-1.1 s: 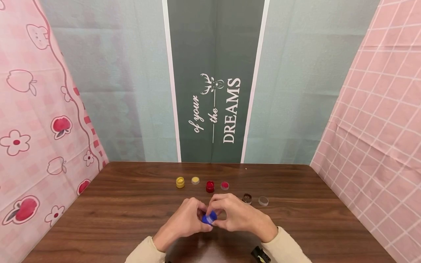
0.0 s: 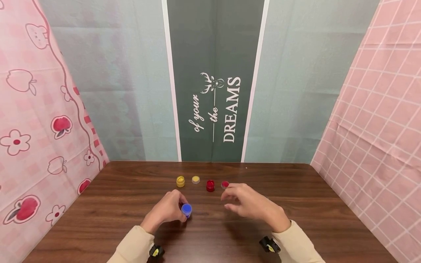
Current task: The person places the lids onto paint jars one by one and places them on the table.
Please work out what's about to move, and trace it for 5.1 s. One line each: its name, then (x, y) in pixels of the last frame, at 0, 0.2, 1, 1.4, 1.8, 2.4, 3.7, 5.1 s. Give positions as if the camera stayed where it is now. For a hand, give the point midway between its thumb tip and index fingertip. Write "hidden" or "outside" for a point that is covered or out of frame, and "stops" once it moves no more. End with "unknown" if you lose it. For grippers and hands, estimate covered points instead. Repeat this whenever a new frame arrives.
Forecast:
brown paint jar: (247, 197) (247, 197) (247, 197) (247, 197) (247, 197) (247, 197) (216, 208) (217, 211)
clear lid of brown paint jar: (263, 200) (263, 200) (263, 200) (263, 200) (263, 200) (264, 199) (257, 197) (229, 200)
left hand: (190, 219) (187, 218) (197, 211) (231, 200) (248, 200) (253, 202) (223, 215) (223, 218)
right hand: (229, 208) (232, 205) (260, 194) (266, 195) (267, 197) (268, 198) (260, 202) (233, 205)

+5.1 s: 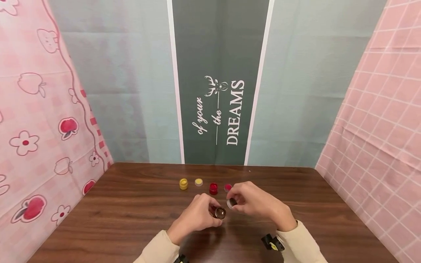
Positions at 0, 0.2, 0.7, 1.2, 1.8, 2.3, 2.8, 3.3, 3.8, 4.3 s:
clear lid of brown paint jar: (232, 203) (227, 206) (223, 211) stops
right hand: (236, 208) (232, 213) (228, 216) (226, 217) (224, 216) (226, 218) (224, 217) (224, 209) (224, 216) (223, 214)

